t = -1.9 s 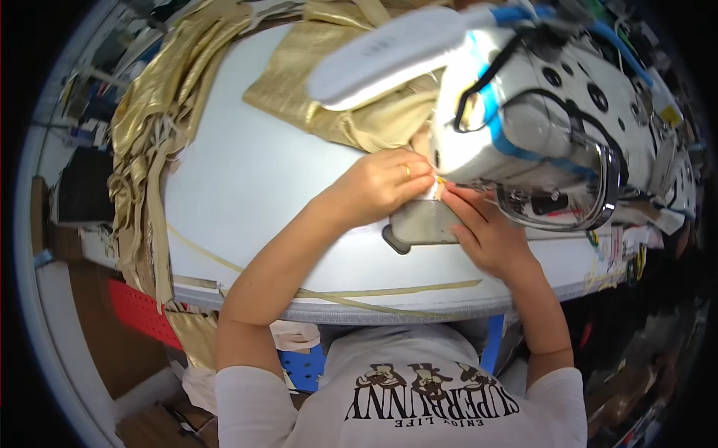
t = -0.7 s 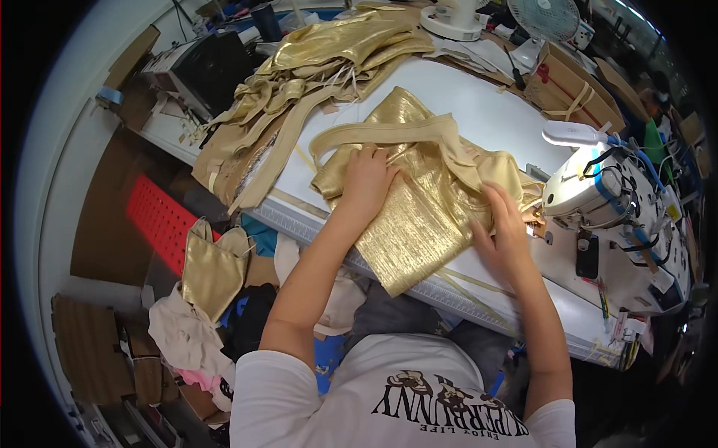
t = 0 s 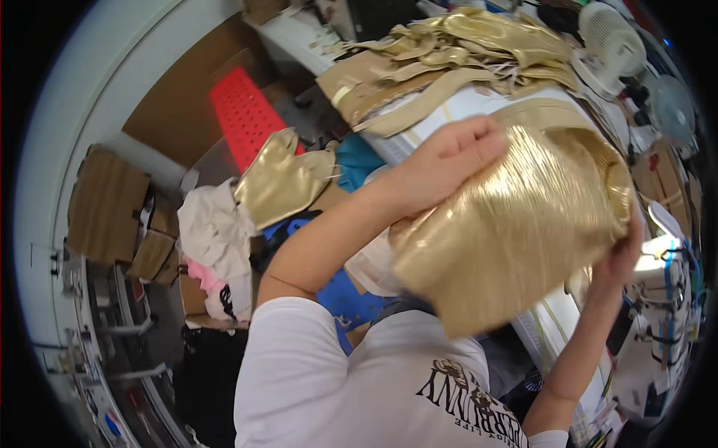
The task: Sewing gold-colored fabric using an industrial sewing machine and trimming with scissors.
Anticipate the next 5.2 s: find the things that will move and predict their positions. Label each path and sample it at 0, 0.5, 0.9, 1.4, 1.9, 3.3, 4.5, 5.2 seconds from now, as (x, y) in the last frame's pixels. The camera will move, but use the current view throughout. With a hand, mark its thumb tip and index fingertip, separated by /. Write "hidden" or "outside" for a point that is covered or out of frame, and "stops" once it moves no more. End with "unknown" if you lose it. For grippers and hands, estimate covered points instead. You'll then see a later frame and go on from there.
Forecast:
gold metallic garment with beige lining: (516, 218) (234, 119) (216, 132) (274, 178) (267, 172) (364, 147) stops
gold metallic garment with beige lining: (499, 36) (499, 36) (499, 36) (499, 36) (499, 36) (547, 162) (461, 159) (455, 165)
left hand: (499, 138)/(499, 145) (180, 57)/(181, 56) (245, 145)/(245, 141) (297, 215)/(297, 211) (261, 135)/(258, 133) (543, 243)/(563, 231) (519, 83)/(515, 81) (538, 180)/(550, 183)
right hand: (635, 208)/(618, 189) (542, 194)/(536, 192) (508, 228)/(505, 225) (505, 240)/(504, 235) (491, 242)/(490, 236) (547, 197)/(567, 169) (500, 245)/(498, 242) (518, 224)/(523, 204)

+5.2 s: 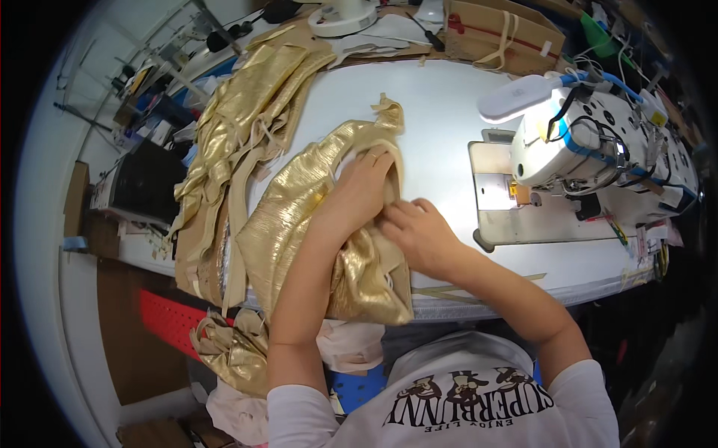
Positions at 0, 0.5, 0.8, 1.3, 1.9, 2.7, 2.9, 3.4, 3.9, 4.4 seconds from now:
gold metallic garment with beige lining: (320, 230) (372, 253) (387, 248) (400, 260) (407, 260) (415, 254) (421, 254) (412, 252) (426, 255) (420, 257)
left hand: (377, 185)/(390, 171) (398, 180)/(393, 162) (455, 243)/(477, 227) (467, 220)/(482, 203) (468, 229)/(465, 229) (489, 222)/(499, 213) (494, 240)/(491, 231) (460, 233)/(460, 226) (501, 232)/(514, 226) (484, 226)/(490, 221)
right hand: (398, 238)/(385, 219) (449, 257)/(430, 244) (433, 290)/(432, 291) (454, 306)/(459, 303) (480, 257)/(492, 239) (496, 271)/(508, 275) (503, 243)/(515, 245) (514, 247)/(522, 247) (510, 239)/(518, 235) (511, 250)/(511, 234)

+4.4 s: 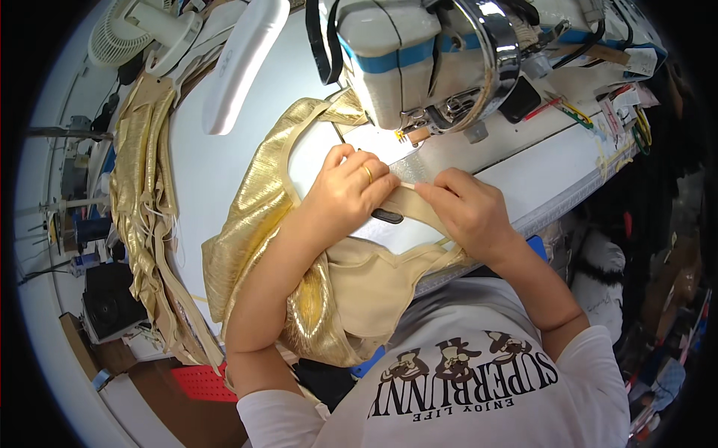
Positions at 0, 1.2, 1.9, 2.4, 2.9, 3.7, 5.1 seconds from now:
gold metallic garment with beige lining: (309, 282) (308, 280) (307, 281) (285, 247) (308, 260) (311, 266) (290, 226)
left hand: (385, 189)/(389, 181) (372, 212)/(393, 180) (352, 191)/(362, 169) (380, 220)/(390, 188) (386, 174)/(398, 154) (383, 168)/(390, 152) (395, 194)/(411, 174)
right hand: (433, 200)/(422, 185) (452, 202)/(426, 201) (436, 206)/(431, 204) (436, 210)/(434, 206) (442, 184)/(433, 179) (438, 176)/(419, 166) (440, 181)/(430, 175)

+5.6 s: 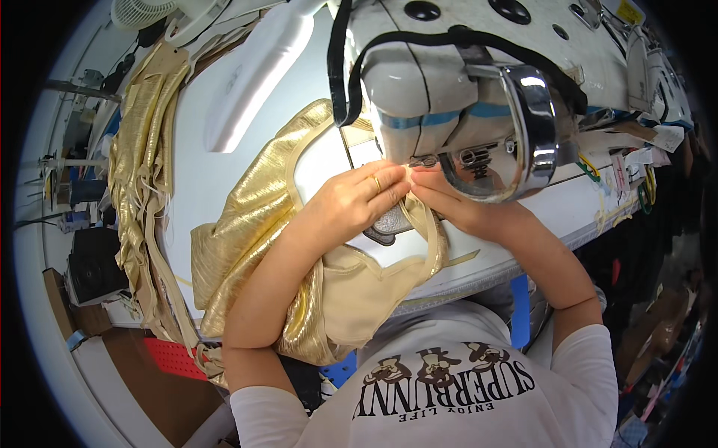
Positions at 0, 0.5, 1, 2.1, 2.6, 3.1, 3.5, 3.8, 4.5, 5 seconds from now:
gold metallic garment with beige lining: (275, 230) (282, 266) (278, 260) (274, 235) (270, 237) (271, 237) (272, 232) (271, 232) (269, 233) (274, 236)
left hand: (386, 201)/(405, 181) (411, 299)/(411, 283) (412, 307)/(426, 295) (402, 211)/(420, 172) (399, 208)/(417, 175) (397, 205)/(418, 177) (397, 216)/(407, 192) (396, 214)/(414, 182) (398, 213)/(405, 193) (399, 211)/(411, 188)
right hand: (430, 208)/(412, 189) (428, 199)/(415, 178) (439, 252)/(427, 240) (435, 260)/(429, 253) (434, 250)/(426, 244) (434, 244)/(427, 238) (434, 231)/(424, 222) stops

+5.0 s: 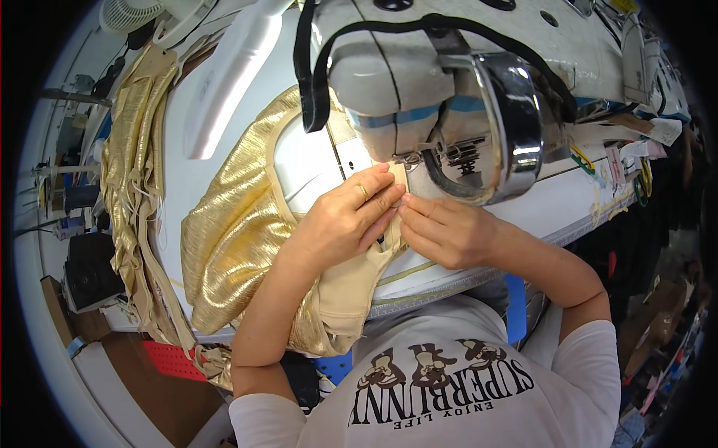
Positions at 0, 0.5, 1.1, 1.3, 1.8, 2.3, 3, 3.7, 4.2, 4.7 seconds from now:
gold metallic garment with beige lining: (264, 237) (260, 236) (266, 246) (267, 247) (265, 249) (274, 248) (318, 281) (318, 266) (321, 275) (321, 279)
left hand: (388, 209)/(399, 185) (375, 207)/(390, 183) (382, 212)/(396, 190) (384, 209)/(401, 181) (388, 200)/(402, 173) (364, 287)/(361, 259) (386, 221)/(391, 200) (371, 196)/(391, 170) (371, 213)/(379, 192) (366, 220)/(395, 192)
right hand: (420, 230)/(410, 223) (423, 215)/(409, 202) (421, 226)/(409, 221) (418, 228)/(409, 222) (423, 221)/(408, 212) (415, 199)/(407, 195) (424, 236)/(413, 230) (421, 214)/(406, 204) (423, 284)/(419, 279) (398, 280)/(397, 261)

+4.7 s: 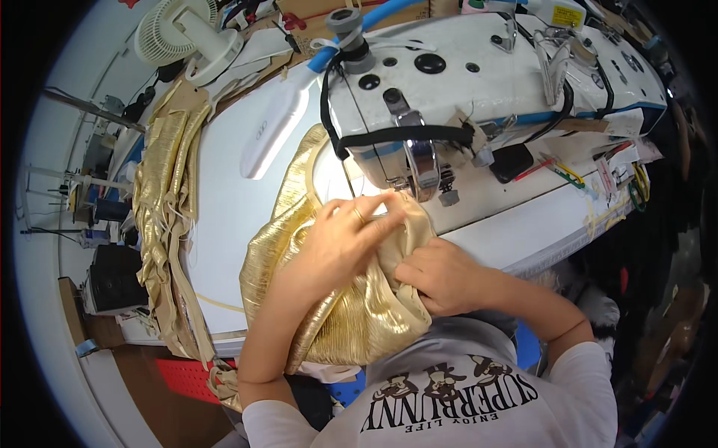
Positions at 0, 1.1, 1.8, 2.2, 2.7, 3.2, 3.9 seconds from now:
gold metallic garment with beige lining: (337, 293) (344, 302) (347, 312) (346, 308) (347, 311) (346, 302) (339, 294)
black elastic strap: (376, 137) (395, 99) (374, 135) stops
left hand: (377, 243)/(400, 216) (395, 248)/(409, 227) (396, 269)/(392, 236) (393, 252)/(402, 235) (390, 263)/(417, 234) (387, 256)/(400, 223) (389, 251)/(404, 206)
right hand: (406, 297)/(404, 279) (475, 19)/(457, 12) (441, 260)/(432, 256) (445, 269)/(438, 267) (444, 264)/(426, 229) (434, 253)/(420, 238) (427, 248)/(426, 240)

